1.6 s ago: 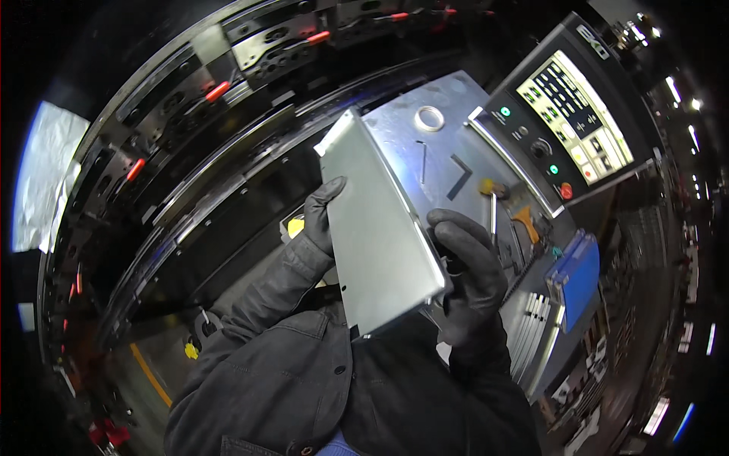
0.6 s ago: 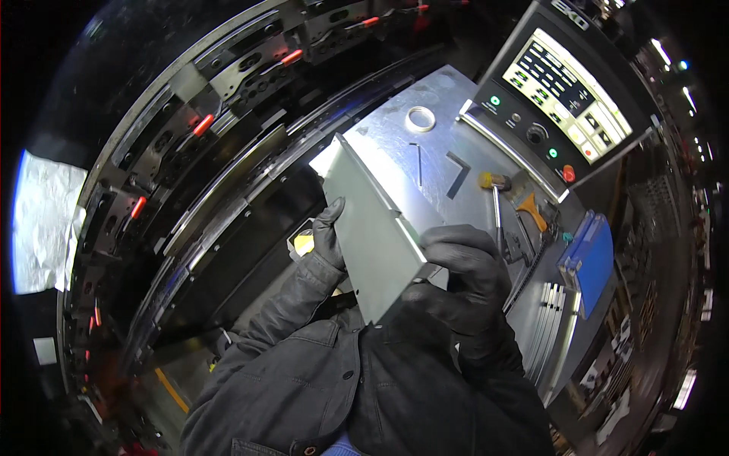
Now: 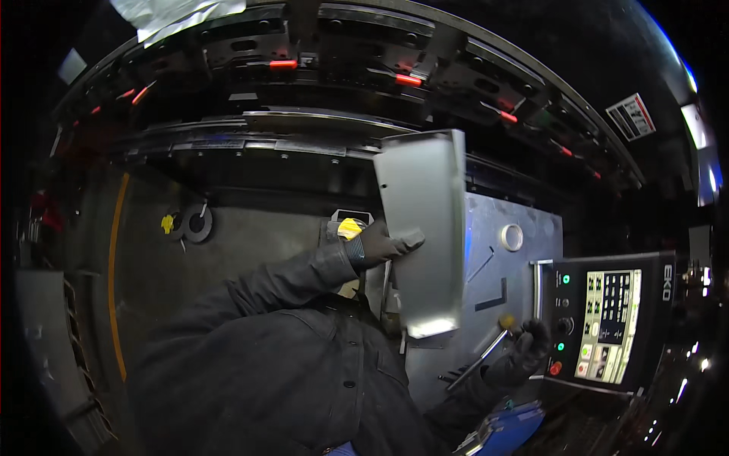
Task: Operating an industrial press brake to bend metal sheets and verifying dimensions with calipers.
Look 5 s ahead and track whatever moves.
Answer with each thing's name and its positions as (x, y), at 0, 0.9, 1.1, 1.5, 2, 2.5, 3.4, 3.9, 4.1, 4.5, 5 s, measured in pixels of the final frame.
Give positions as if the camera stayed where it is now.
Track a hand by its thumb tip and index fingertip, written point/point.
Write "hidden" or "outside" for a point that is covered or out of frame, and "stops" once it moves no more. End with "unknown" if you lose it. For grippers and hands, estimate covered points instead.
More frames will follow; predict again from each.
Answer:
bent sheet metal panel: (424, 234) (332, 154) (337, 144) (336, 144) (350, 147) (352, 149) (338, 152) (349, 152) (348, 149) (349, 143) (345, 127)
left hand: (419, 234)/(425, 216) (246, 147)/(249, 148) (269, 139)/(271, 147) (271, 128)/(270, 134) (281, 130)/(278, 139) (283, 132)/(281, 141) (271, 131)/(267, 139) (278, 130)/(271, 136) (279, 129)/(272, 136) (274, 121)/(271, 130) (247, 97)/(265, 115)
right hand: (521, 330)/(534, 317) (426, 174)/(425, 185) (422, 155)/(420, 164) (419, 145)/(415, 155) (421, 154)/(417, 165) (431, 157)/(429, 169) (422, 155)/(420, 164) (429, 154)/(424, 164) (423, 148)/(418, 160) (432, 135)/(423, 151) (453, 130)/(436, 136)

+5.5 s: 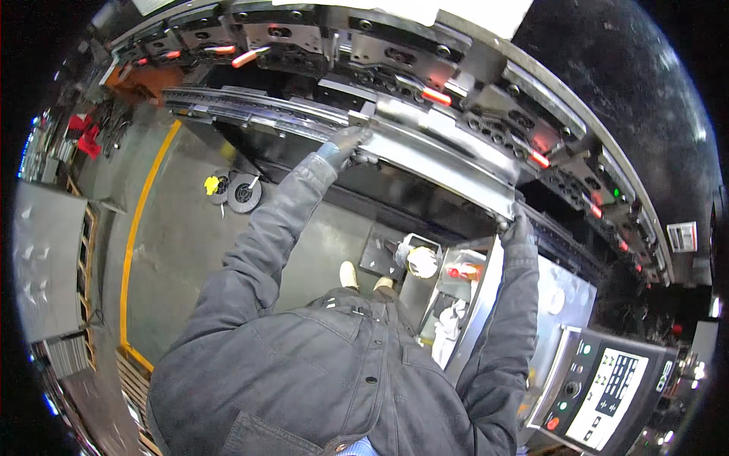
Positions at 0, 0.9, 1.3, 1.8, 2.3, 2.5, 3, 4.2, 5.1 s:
bent sheet metal panel: (435, 169) (458, 283) (463, 286) (444, 325) (427, 339) (435, 342) (449, 330) (454, 344) (446, 346)
L-shaped try square: (534, 348) (534, 348) (524, 343) (557, 333) (550, 321) (553, 325) (561, 377) (543, 327) (541, 322)
left hand: (370, 128)/(369, 128) (456, 263)/(459, 255) (474, 273)/(485, 289) (468, 318)/(474, 332) (477, 326)/(475, 337) (485, 328)/(483, 339) (503, 310)/(504, 323) (500, 314)/(502, 329) (497, 312)/(493, 333)
right hand: (510, 189)/(501, 187) (509, 328)/(522, 334) (510, 333)/(520, 329) (531, 325)/(557, 313) (527, 322)/(551, 308) (529, 325)/(554, 312) (503, 366)/(552, 344) (519, 329)/(551, 310) (519, 324)/(546, 307)

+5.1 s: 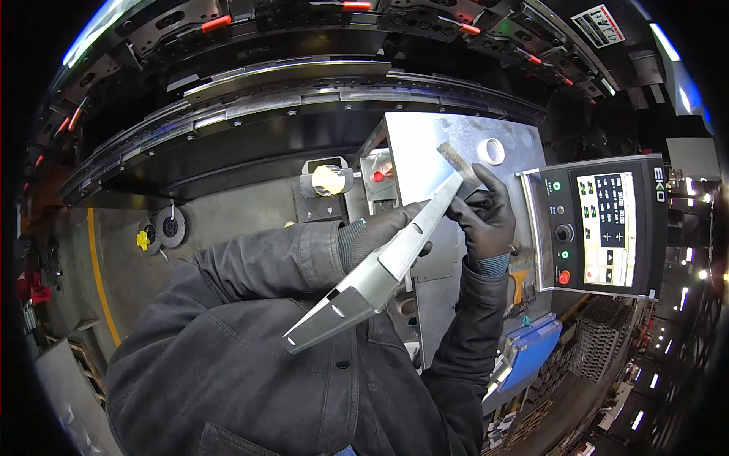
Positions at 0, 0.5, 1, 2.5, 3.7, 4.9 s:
bent sheet metal panel: (384, 264) (442, 235) (422, 209) (394, 189) (395, 196) (428, 209)
L-shaped try square: (467, 180) (505, 240) hidden hidden (483, 237) (483, 237)
digital caliper: (528, 311) (528, 311) (528, 311) (528, 311) (521, 307) (480, 179)
left hand: (419, 198)/(431, 225) (414, 190)/(421, 198) (392, 178)/(399, 185) (377, 216)/(412, 171) (399, 159)/(404, 131) (420, 160)/(415, 165)
right hand: (453, 199)/(476, 165) (476, 234)/(492, 221) (478, 255)/(524, 236) (444, 209)/(497, 183) (489, 322)/(502, 319) (478, 210)/(492, 185)

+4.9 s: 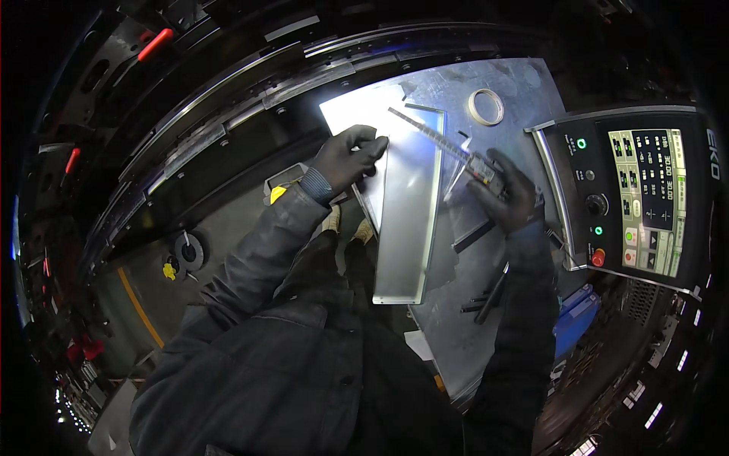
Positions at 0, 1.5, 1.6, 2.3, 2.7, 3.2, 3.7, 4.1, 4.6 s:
bent sheet metal panel: (408, 205) (371, 200) (371, 199) (379, 189) (394, 192) (409, 195) (405, 188) (395, 188) (382, 184)
digital caliper: (465, 160) (444, 151) (443, 150) (474, 149) (498, 157) (519, 166) (510, 161) (508, 161) (502, 155)
left hand: (383, 148)/(383, 152) (364, 152)/(366, 140) (356, 152)/(358, 139) (345, 183)/(351, 151) (353, 186)/(362, 152) (364, 182)/(377, 148) (359, 172)/(370, 140) (349, 179)/(366, 156) (326, 183)/(358, 187)
right hand: (479, 188)/(493, 152) (467, 185)/(475, 160) (461, 183)/(471, 160) (496, 191)/(507, 165) (515, 206)/(537, 182) (526, 219)/(555, 199) (523, 218)/(552, 201) (519, 217)/(547, 200) (514, 210)/(539, 192)

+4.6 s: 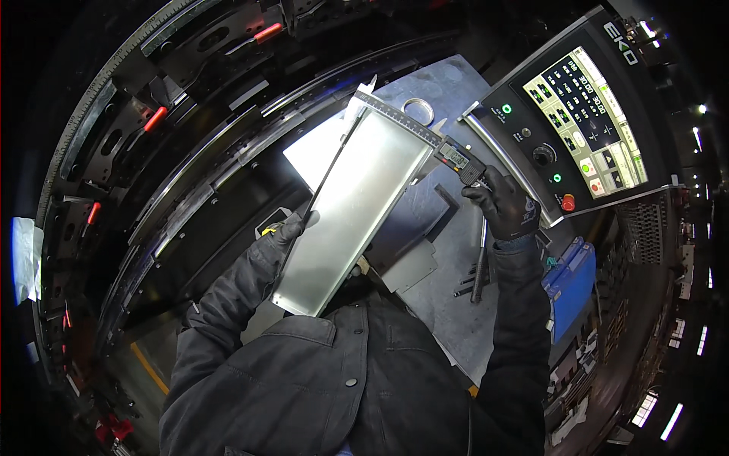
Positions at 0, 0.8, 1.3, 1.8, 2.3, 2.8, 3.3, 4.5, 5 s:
bent sheet metal panel: (353, 207) (355, 170) (359, 158) (358, 166) (356, 165) (357, 168) (356, 171) (359, 169) (354, 172)
digital caliper: (444, 148) (459, 173) (409, 210) (409, 212) (391, 215) (394, 217) (389, 216) (396, 219) (395, 220)
left hand: (305, 218)/(334, 217) (315, 115)/(364, 120) (318, 94)/(399, 98) (306, 102)/(395, 97) (303, 105)/(386, 107) (311, 107)/(386, 110) (303, 109)/(383, 110) (307, 106)/(389, 99) (316, 108)/(394, 106)
right hand: (468, 188)/(484, 165) (487, 213)/(491, 178) (446, 234)/(447, 202) (442, 242)/(449, 213) (431, 242)/(443, 211) (431, 245)/(440, 215) (429, 243)/(441, 214) (435, 245)/(439, 215) (428, 251)/(442, 218)

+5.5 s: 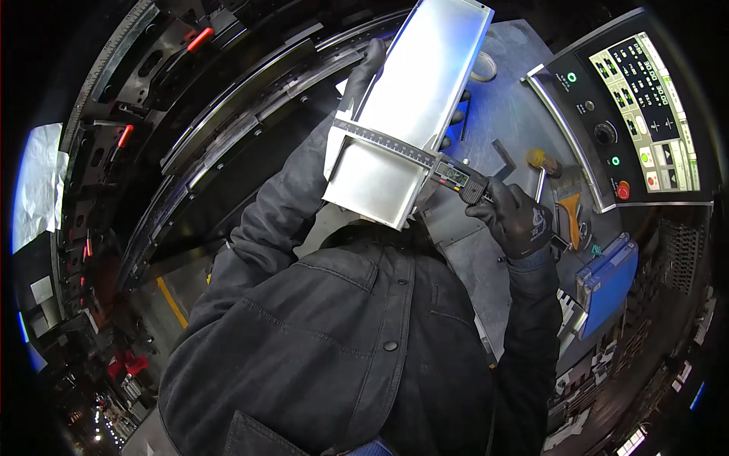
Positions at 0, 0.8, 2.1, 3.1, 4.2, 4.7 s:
bent sheet metal panel: (410, 112) (413, 117) (424, 139) (413, 143) (395, 129) (393, 122)
digital caliper: (437, 166) (487, 134) (549, 96) (552, 95) (551, 108) (574, 136)
left hand: (360, 41)/(445, 53) (371, 70)/(431, 89) (340, 113)/(422, 134) (334, 121)/(408, 140) (354, 108)/(416, 127) (519, 171)/(522, 121)
right hand: (475, 202)/(491, 172) (516, 186)/(538, 155) (565, 146)/(594, 132) (568, 149)/(600, 137) (581, 141)/(581, 122) (557, 185)/(574, 168)

